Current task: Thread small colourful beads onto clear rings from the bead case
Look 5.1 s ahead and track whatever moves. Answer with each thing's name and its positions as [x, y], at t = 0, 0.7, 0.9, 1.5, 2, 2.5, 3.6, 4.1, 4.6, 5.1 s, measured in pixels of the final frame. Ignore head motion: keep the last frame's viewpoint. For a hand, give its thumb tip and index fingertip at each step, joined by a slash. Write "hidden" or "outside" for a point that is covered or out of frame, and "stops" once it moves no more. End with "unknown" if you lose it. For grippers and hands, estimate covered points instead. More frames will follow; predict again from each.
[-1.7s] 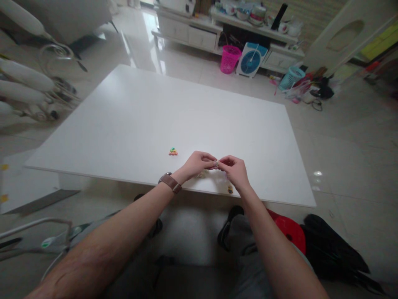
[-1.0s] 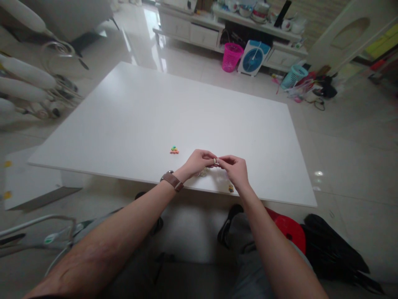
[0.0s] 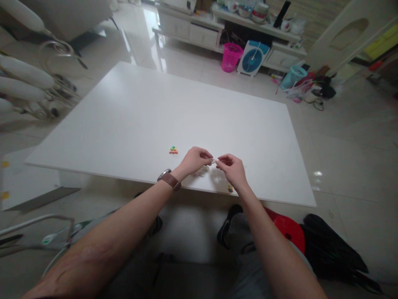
small clear ring: [212, 160] [200, 162] hidden hidden hidden hidden hidden hidden hidden hidden
small clear ring: hidden hidden hidden hidden hidden hidden hidden [203, 161] [220, 165] [217, 163]
left hand: [211, 161]/[212, 160] [197, 165]/[201, 165] [196, 164]/[200, 163] [196, 161]/[201, 160] [198, 161]/[202, 161] [199, 161]/[202, 162] [200, 161]/[202, 162] [200, 161]/[203, 162] [219, 167]/[220, 166] [217, 163]/[218, 164]
right hand: [215, 161]/[217, 160] [219, 161]/[218, 162] [222, 160]/[221, 161] [231, 167]/[229, 168] [230, 172]/[227, 172] [230, 171]/[227, 172] [231, 172]/[227, 171] [233, 172]/[232, 171] [216, 168]/[221, 167] [216, 165]/[218, 166]

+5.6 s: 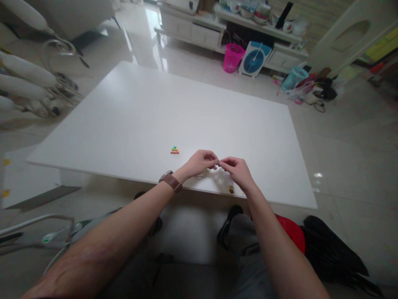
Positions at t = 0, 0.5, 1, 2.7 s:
small clear ring: [218, 162] [211, 155] [196, 162] hidden
left hand: [219, 162]/[218, 164] [211, 157]/[212, 158] [194, 163]/[197, 164] [218, 262]/[226, 231]
right hand: [217, 162]/[219, 165] [218, 162]/[218, 164] [220, 163]/[220, 166] [261, 277]/[268, 253]

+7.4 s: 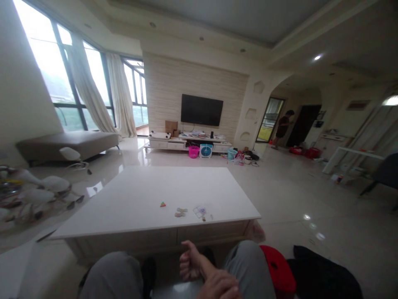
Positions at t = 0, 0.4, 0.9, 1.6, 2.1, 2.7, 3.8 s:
left hand: outside outside outside/[246, 293] outside/[244, 292] outside/[245, 292] [238, 263]/[247, 255] [207, 207]/[211, 206]
right hand: [182, 243]/[190, 257] [176, 248]/[181, 262] [174, 235]/[176, 251] [166, 235]/[164, 255] [152, 243]/[153, 263] [176, 210]/[183, 220] [203, 209]/[202, 211]

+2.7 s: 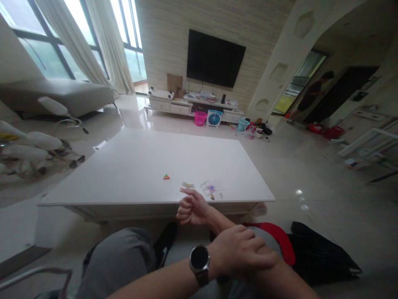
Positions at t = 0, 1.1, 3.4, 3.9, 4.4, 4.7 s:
clear plastic bead case: [208, 187] [204, 186] [201, 156] [217, 160] [206, 186] [206, 190]
bunch of pink, purple and blue beads: [211, 189] hidden [202, 179] [199, 175] [197, 171] [195, 167]
left hand: [261, 267]/[273, 259] [220, 189]/[225, 188] [198, 168]/[198, 166] [193, 167]/[192, 171] [187, 162]/[194, 158] [181, 158]/[191, 153]
right hand: [182, 191]/[191, 203] [211, 186]/[210, 187] [206, 161]/[204, 152] [220, 158]/[219, 161] [205, 182]/[203, 181] [206, 184]/[203, 184]

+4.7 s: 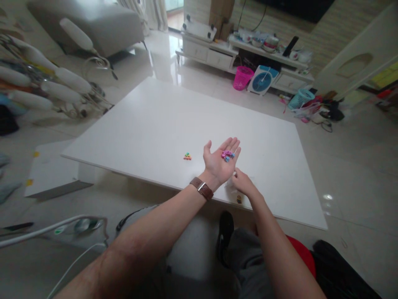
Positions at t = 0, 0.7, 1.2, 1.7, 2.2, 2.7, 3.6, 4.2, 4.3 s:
bunch of pink, purple and blue beads: [227, 155] [227, 154] [228, 159] [226, 157] [225, 159] [227, 156] [227, 160] [227, 162] [228, 164]
left hand: [212, 140]/[229, 135] [211, 139]/[227, 134] [220, 144]/[234, 141] [217, 144]/[232, 139] [221, 148]/[234, 144] [230, 151]/[236, 144] unknown
right hand: [233, 176]/[229, 173] [238, 157]/[237, 152] [233, 160]/[229, 158] [228, 161]/[227, 153] [227, 162]/[226, 163] [230, 161]/[228, 156] [226, 164]/[226, 163] [224, 166]/[222, 160] [224, 166]/[221, 162]

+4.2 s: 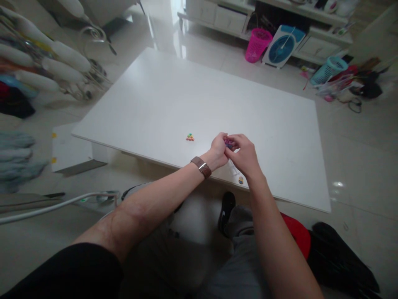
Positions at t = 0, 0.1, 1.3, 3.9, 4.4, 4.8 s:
left hand: [229, 133]/[230, 135] [229, 134]/[229, 136] [226, 134]/[224, 135] [241, 165]/[236, 168] [185, 139]/[185, 146] [183, 130]/[185, 131]
right hand: [226, 147]/[224, 141] [226, 147]/[223, 142] [248, 134]/[244, 133] [197, 214]/[193, 215] [195, 159]/[189, 161] [187, 154]/[181, 153]

